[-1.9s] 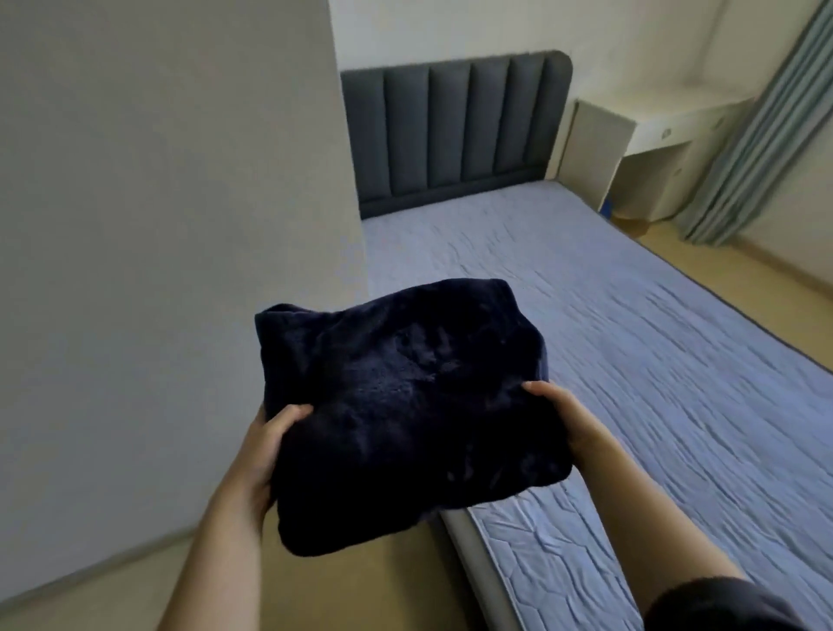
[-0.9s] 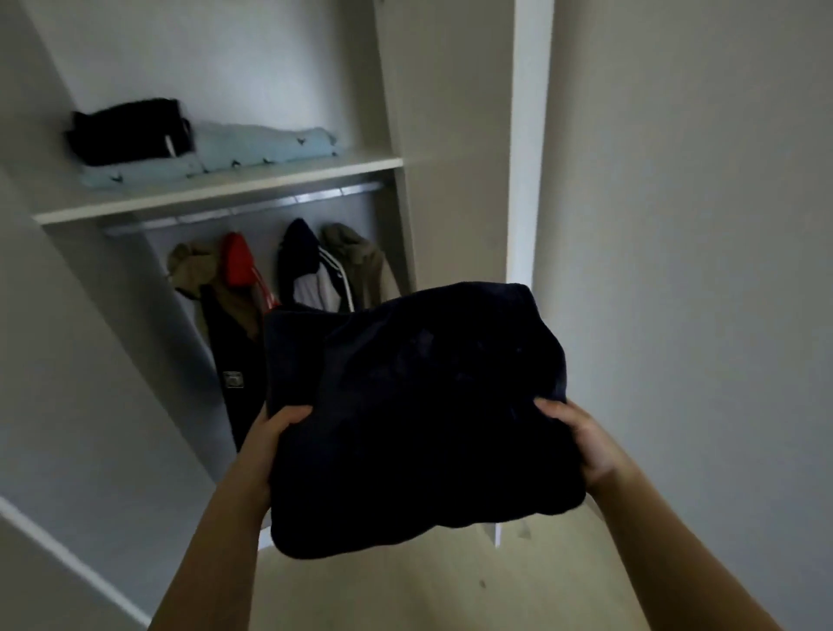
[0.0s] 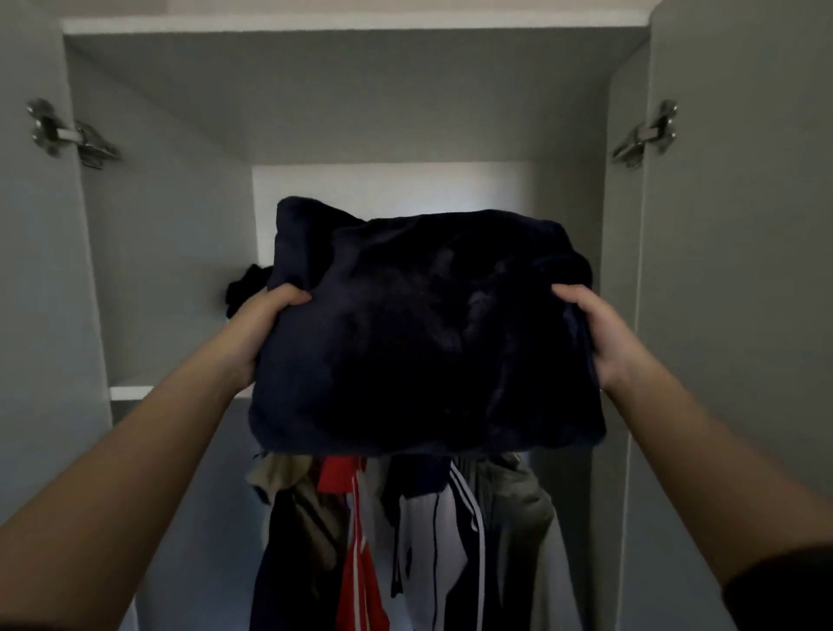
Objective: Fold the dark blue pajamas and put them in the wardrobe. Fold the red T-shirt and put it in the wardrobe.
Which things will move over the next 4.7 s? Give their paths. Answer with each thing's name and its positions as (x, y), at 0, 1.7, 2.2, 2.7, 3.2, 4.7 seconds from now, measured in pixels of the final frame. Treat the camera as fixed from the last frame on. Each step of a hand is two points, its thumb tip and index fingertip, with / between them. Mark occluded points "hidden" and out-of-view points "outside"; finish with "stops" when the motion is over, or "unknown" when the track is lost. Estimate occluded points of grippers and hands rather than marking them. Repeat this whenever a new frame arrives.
dark blue folded pajamas: (427, 336) (426, 295) (410, 297) (415, 303) (411, 282) hidden
left hand: (308, 299)/(323, 291) (368, 228)/(367, 222) (380, 266)/(376, 269) (398, 273)/(397, 272) (389, 255)/(383, 252) unknown
right hand: (547, 291)/(516, 297) (467, 245)/(475, 234) (424, 283)/(428, 273) (416, 296)/(417, 279) (440, 298)/(441, 279) unknown

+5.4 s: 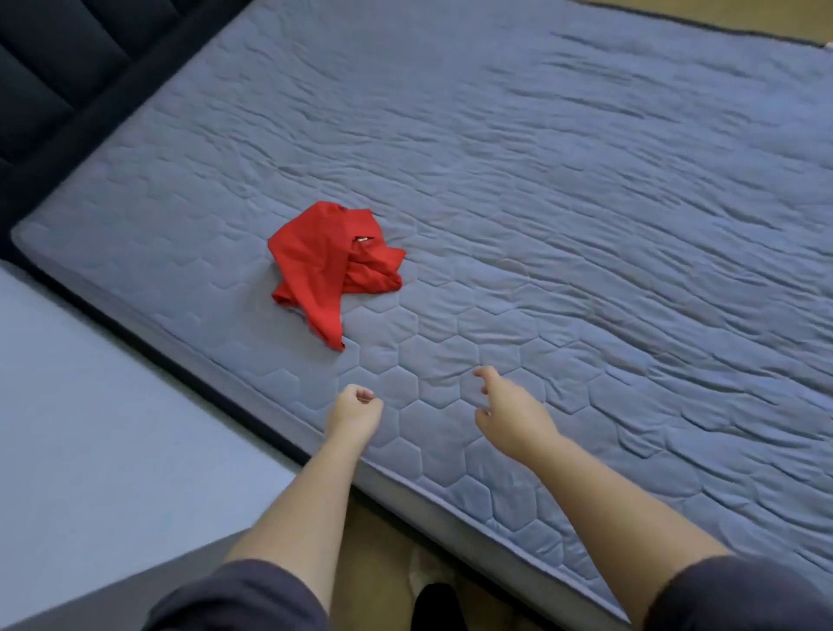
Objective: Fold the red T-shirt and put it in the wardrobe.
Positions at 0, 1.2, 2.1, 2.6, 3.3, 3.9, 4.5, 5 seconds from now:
red polo T-shirt: (332, 264) (486, 355) hidden hidden hidden hidden hidden hidden
left hand: (374, 404)/(375, 400) (508, 323)/(554, 347) unknown
right hand: (481, 404)/(474, 370) (511, 357)/(506, 338) unknown

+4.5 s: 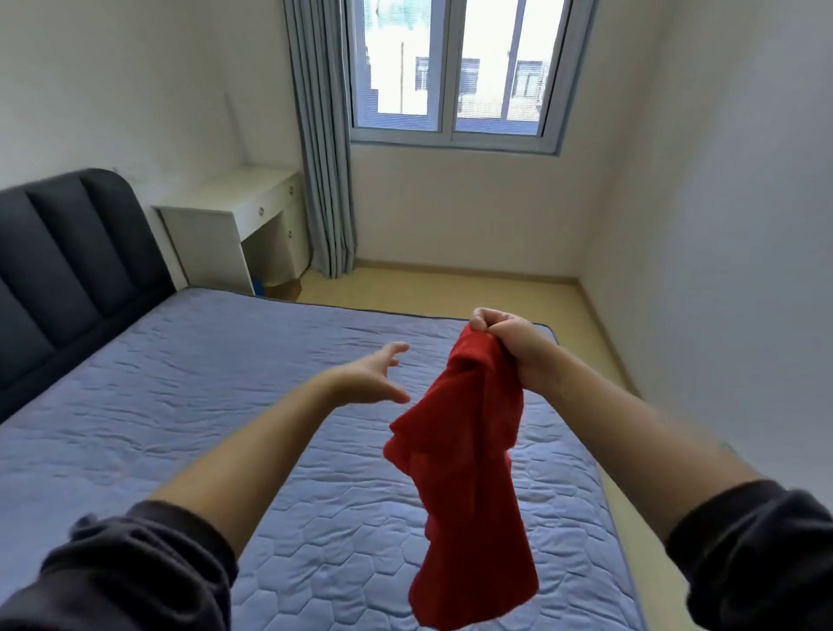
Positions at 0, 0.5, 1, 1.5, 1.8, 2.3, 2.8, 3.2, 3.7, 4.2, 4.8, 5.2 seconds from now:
red polo T-shirt: (469, 468) (529, 446) (476, 486) (461, 541) (456, 539) (473, 510) (486, 524) (490, 535) (518, 537) (542, 604) (457, 535) (436, 566)
left hand: (412, 397)/(410, 351) (473, 335)/(477, 338) (489, 413)/(487, 400) (498, 371)/(487, 383) (530, 389)/(510, 397) (488, 377)/(488, 387) (472, 418)/(471, 425) (398, 474)/(408, 474) (351, 437)/(363, 440) (374, 439)/(401, 464) (448, 477)/(429, 436) outside
right hand: (485, 352)/(477, 333) (596, 354)/(560, 336) (565, 367)/(534, 358) (545, 348)/(538, 359) (507, 413)/(503, 405) (521, 441)/(503, 403) (525, 430)/(505, 392) (580, 361)/(569, 380) (580, 476)/(597, 492) (614, 520)/(592, 523) (534, 473)/(533, 457) outside

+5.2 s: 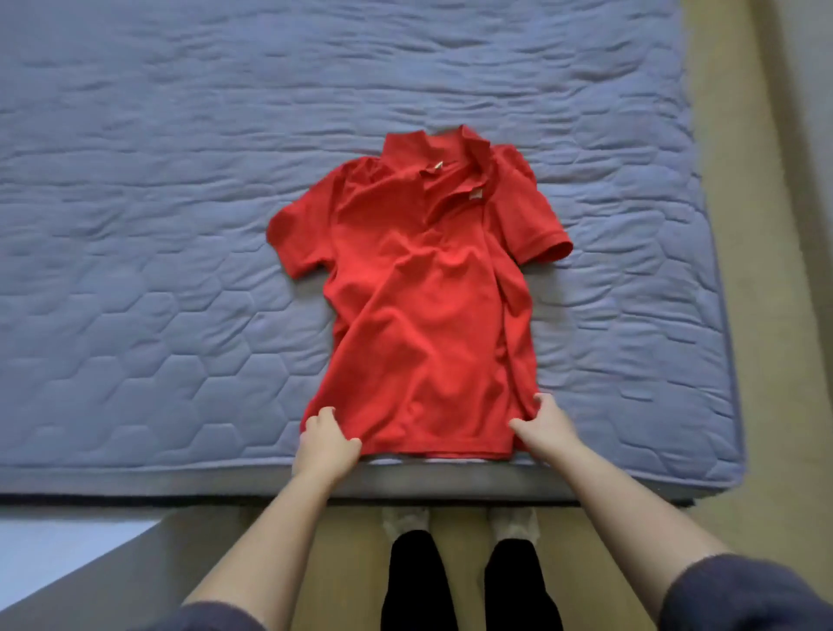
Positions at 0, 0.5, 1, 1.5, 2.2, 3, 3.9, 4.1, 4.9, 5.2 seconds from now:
red polo T-shirt: (423, 299) (434, 315) (434, 322) (431, 319) (439, 335) (424, 309) (429, 309) (444, 292) (439, 315) (449, 307)
left hand: (353, 439)/(329, 410) (328, 465)/(313, 468) (314, 383)/(298, 378) (290, 232)/(289, 229) (415, 274)/(407, 240) (514, 265)/(509, 227) (532, 279)/(522, 239) (504, 276)/(491, 237) (305, 243)/(300, 240) (400, 236)/(382, 216)
right hand: (510, 423)/(533, 401) (587, 451)/(594, 453) (508, 384)/(515, 353) (356, 291)/(357, 256) (558, 230)/(541, 249) (613, 205)/(610, 207) (614, 229)/(616, 237) (600, 199)/(602, 186) (450, 283)/(452, 247) (489, 266)/(491, 230)

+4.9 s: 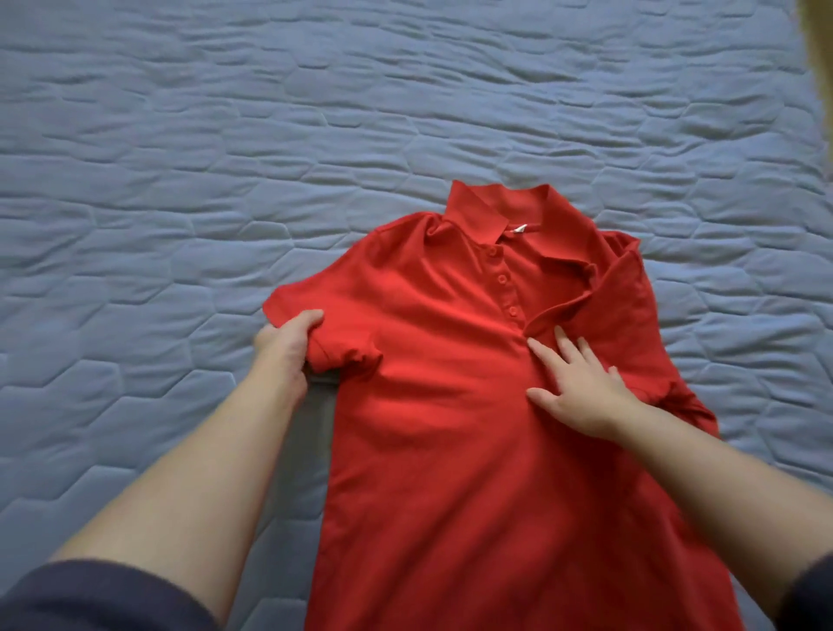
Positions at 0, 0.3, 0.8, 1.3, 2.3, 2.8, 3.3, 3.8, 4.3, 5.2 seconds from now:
red polo T-shirt: (508, 436) (545, 448) (532, 457) (549, 472) (636, 344) (536, 336) (563, 402) (552, 452) (536, 416) (541, 421)
left hand: (324, 313)/(316, 306) (479, 330)/(451, 295) outside outside (369, 224)/(408, 227) (410, 362)/(352, 350) (373, 481)/(376, 460) (458, 344)/(457, 322) (478, 351)/(469, 309) (498, 256)/(504, 245)
right hand: (524, 388)/(527, 335) (600, 380)/(603, 325) outside outside outside (693, 377)/(730, 363) (777, 492)/(785, 491) (684, 364)/(664, 349) (539, 258)/(535, 256) (660, 352)/(639, 307)

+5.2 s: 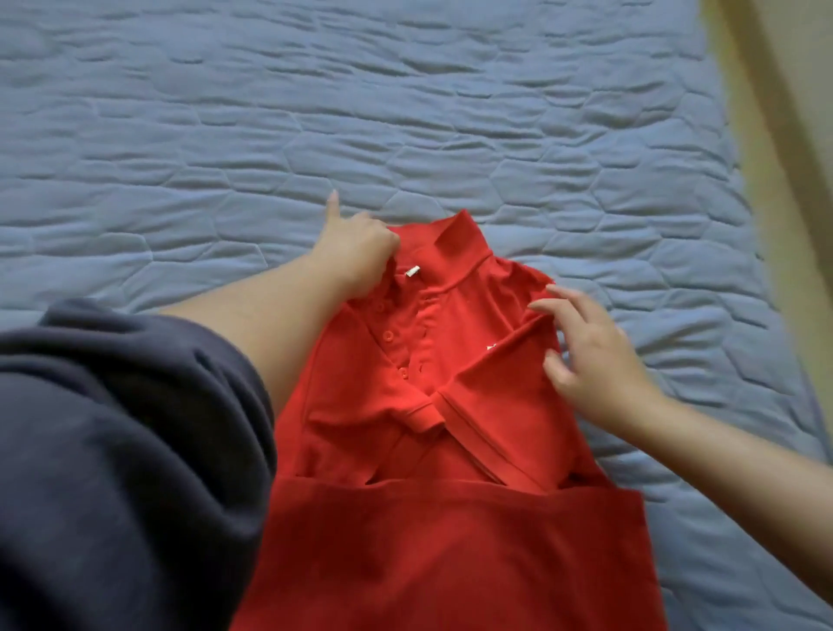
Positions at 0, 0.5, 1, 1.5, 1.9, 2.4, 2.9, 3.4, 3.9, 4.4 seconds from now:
red polo T-shirt: (436, 442) (425, 477) (411, 483) (420, 480) (425, 467) (431, 464) (378, 471) (412, 463) (420, 463) (437, 415)
left hand: (383, 259)/(393, 247) (370, 434)/(372, 370) (351, 448)/(342, 429) (377, 481)/(342, 492) (356, 504)/(331, 511) (245, 507)/(230, 497) (241, 504)/(227, 492) (184, 613)/(182, 584) (215, 542)/(229, 534) (58, 323)/(75, 316)
right hand: (552, 358)/(530, 308) (485, 465)/(478, 394) (444, 444)/(440, 387) (444, 405)/(447, 386) (451, 404)/(452, 388) (376, 364)/(378, 339) (304, 290)/(310, 300) (525, 484)/(528, 442) (621, 539)/(631, 545) (750, 330)/(763, 289)

